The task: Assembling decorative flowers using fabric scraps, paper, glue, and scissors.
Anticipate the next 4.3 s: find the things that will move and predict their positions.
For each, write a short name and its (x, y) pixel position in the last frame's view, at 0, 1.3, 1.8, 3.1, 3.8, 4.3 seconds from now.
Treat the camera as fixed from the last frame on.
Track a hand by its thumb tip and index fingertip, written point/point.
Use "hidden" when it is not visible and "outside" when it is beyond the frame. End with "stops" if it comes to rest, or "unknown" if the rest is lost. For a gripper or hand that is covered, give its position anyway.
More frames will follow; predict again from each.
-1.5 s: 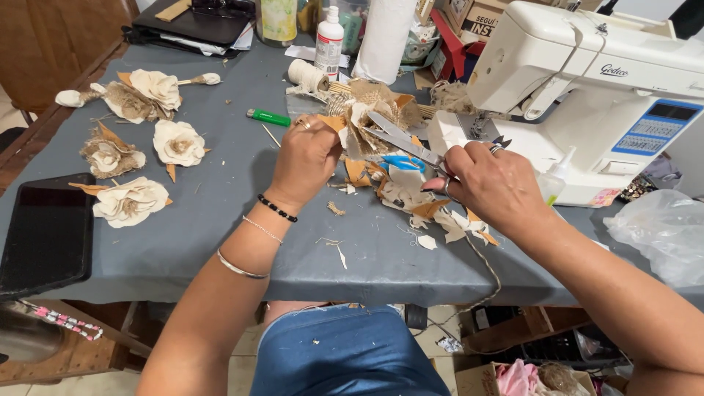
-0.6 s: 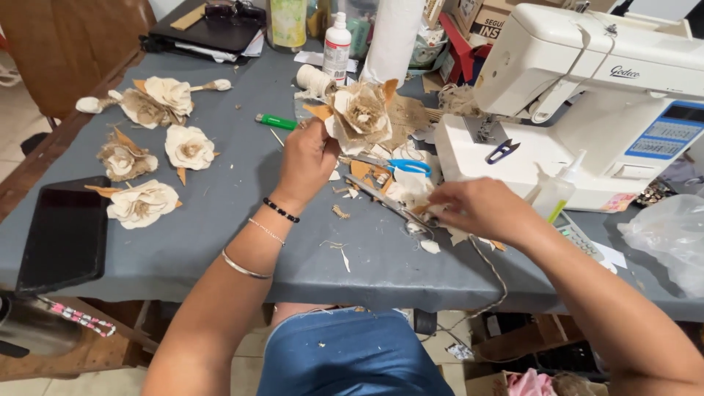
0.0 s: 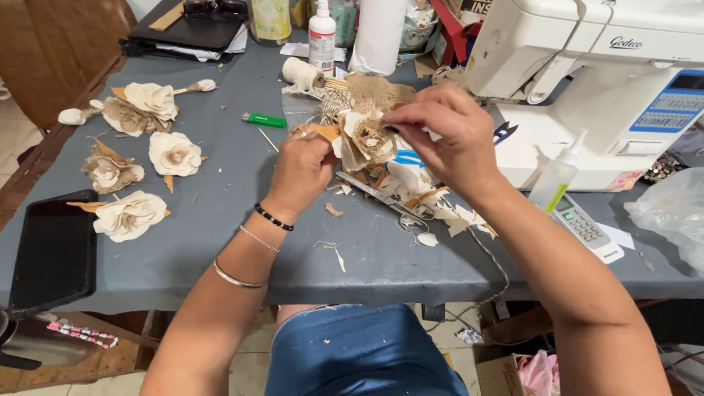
burlap and cream fabric flower with orange leaves: (364, 136) (348, 121) (356, 127) (361, 108) (363, 118) hidden
left hand: (328, 148)/(325, 162) (356, 151)/(358, 143) (346, 159)/(344, 170) (354, 143)/(359, 138) (381, 155)/(379, 157) (370, 142)/(366, 166)
right hand: (394, 118)/(391, 110) (369, 148)/(369, 133) (373, 146)/(373, 132) (377, 141)/(374, 141) (374, 151)/(376, 147) (374, 169)/(384, 175)

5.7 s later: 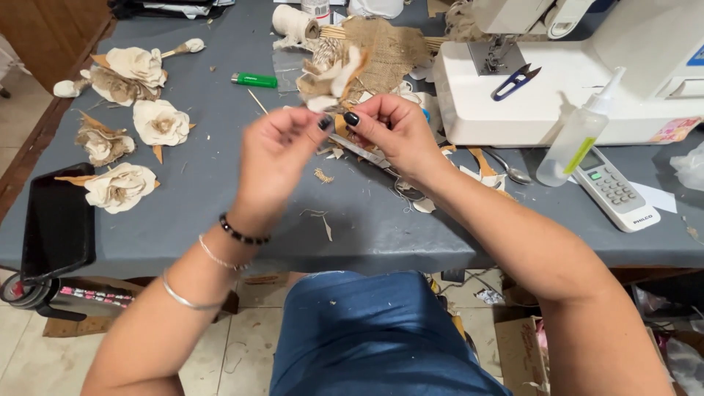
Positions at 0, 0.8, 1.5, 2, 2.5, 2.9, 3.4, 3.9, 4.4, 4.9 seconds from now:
burlap and cream fabric flower with orange leaves: (333, 77) (303, 200) (291, 212) (290, 215) (305, 215) (301, 221) (302, 213) (291, 220) (287, 223) (292, 214)
left hand: (328, 118)/(329, 117) (305, 232)/(312, 229) (279, 243)/(291, 241) (288, 250)/(294, 247) (288, 248)/(290, 249) (285, 254)/(295, 256) (274, 247)/(284, 252) (290, 248)/(290, 246) (285, 239)/(282, 260) (288, 238)/(292, 241)
right hand: (348, 119)/(349, 116) (334, 233)/(332, 221) (405, 187)/(393, 171) (316, 232)/(310, 223) (338, 222)/(338, 217) (326, 238)/(324, 229) (325, 233)/(321, 225) (314, 254)/(315, 253) (322, 254)/(320, 255) (333, 261)/(325, 261)

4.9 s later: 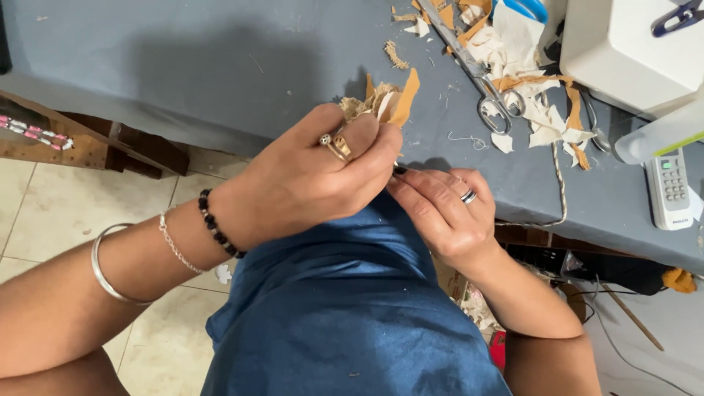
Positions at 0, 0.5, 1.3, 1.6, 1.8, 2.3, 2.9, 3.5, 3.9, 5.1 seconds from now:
burlap and cream fabric flower with orange leaves: (380, 105) (396, 80) (384, 132) (383, 133) (381, 129) (383, 131) (373, 119) (379, 122) (378, 120) (372, 116)
left hand: (386, 144)/(375, 145) (397, 127)/(369, 156) (358, 163)/(359, 174) (372, 175)/(382, 174) (374, 176)/(382, 171) (383, 174)/(383, 167) (367, 162)/(371, 155) (358, 161)/(376, 158) (367, 159)/(375, 158) (367, 163)/(372, 154)
right hand: (408, 184)/(393, 180) (419, 184)/(403, 179) (402, 179)/(404, 174) (401, 190)/(388, 186) (398, 185)/(394, 177) (404, 153)/(401, 135) (387, 164)/(389, 159) (388, 153)/(390, 153) (394, 159)/(388, 153) (388, 148)/(385, 144)

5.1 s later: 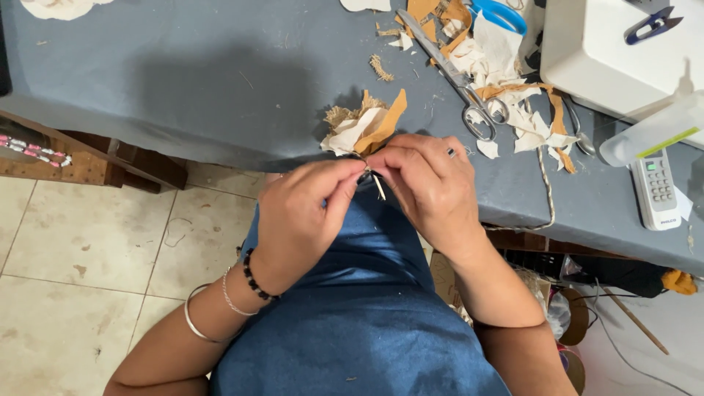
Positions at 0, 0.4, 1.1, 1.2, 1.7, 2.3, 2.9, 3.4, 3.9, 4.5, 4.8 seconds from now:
burlap and cream fabric flower with orange leaves: (360, 128) (358, 128) (363, 131) (365, 132) (365, 130) (371, 134) (369, 133) (369, 137) stops
left hand: (357, 173)/(361, 165) (356, 174)/(364, 165) (356, 166)/(364, 164) (356, 166)/(365, 165) (359, 172)/(363, 169) (359, 168)/(366, 166) (358, 169)/(364, 168) (358, 181)/(358, 173) (341, 172)/(336, 173) (343, 175)/(339, 175) (346, 175)/(340, 174)
right hand: (376, 158)/(373, 154) (380, 161)/(380, 156) (372, 178)/(378, 171) (371, 180)/(379, 168) (374, 169)/(379, 170) (383, 180)/(392, 168) (378, 183)/(385, 167) (385, 174)/(384, 169) (399, 168)/(400, 172) (382, 185)/(385, 174) (400, 169)/(398, 167)

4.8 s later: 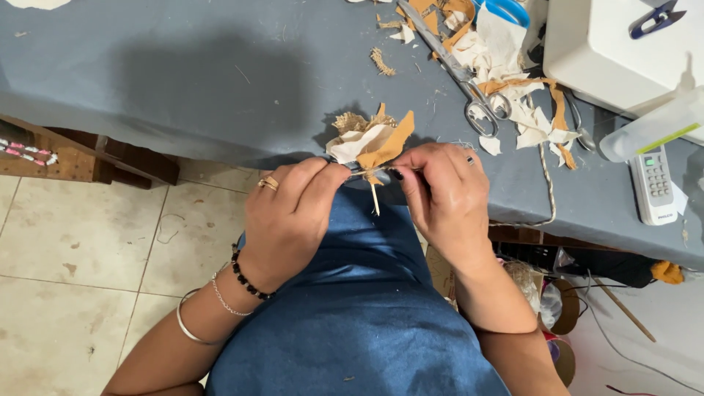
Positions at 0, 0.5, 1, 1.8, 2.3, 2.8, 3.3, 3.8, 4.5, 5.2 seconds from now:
burlap and cream fabric flower with orange leaves: (368, 137) (368, 137) (369, 132) (371, 132) (381, 125) (370, 132) outside outside outside outside
large silver metal scissors: (458, 73) (458, 73) (458, 73) (458, 73) (458, 73) (458, 73) (469, 66) (552, 97) outside (532, 1)
left hand: (345, 171)/(339, 170) (343, 169)/(337, 170) (349, 173)/(350, 168) (333, 172)/(340, 164) (329, 193)/(330, 181) (381, 200)/(384, 192) (437, 30)/(447, 6) outside outside outside
right hand: (400, 164)/(398, 163) (420, 163)/(414, 153) (389, 169)/(388, 167) (406, 156)/(401, 162) (422, 156)/(409, 147) (512, 149)/(513, 142) (513, 108)/(518, 96) (573, 129)/(520, 89) (497, 36)/(535, 9) (553, 57)/(487, 70)

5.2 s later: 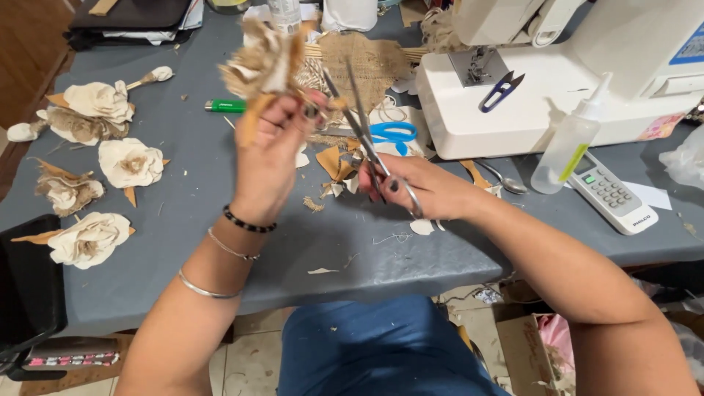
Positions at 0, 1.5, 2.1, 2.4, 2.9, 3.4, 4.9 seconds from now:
burlap and cream fabric flower with orange leaves: (269, 66) (319, 76) (324, 76) (328, 75) (333, 81) (266, 53) (343, 125)
large silver metal scissors: (366, 143) (364, 117) (376, 123) (375, 119) (374, 122) (367, 153) (364, 194)
left hand: (313, 103)/(314, 99) (333, 136)/(340, 135) (322, 128)/(325, 122) (325, 133)/(328, 125) (330, 139)/(330, 129) (271, 99)/(272, 103) (336, 140)/(333, 107)
right hand: (379, 178)/(366, 190) (375, 158)/(414, 143) (386, 160)/(427, 144) (386, 157)/(427, 143) (389, 155)/(428, 143) (402, 177)/(409, 163) (357, 139)/(361, 94)

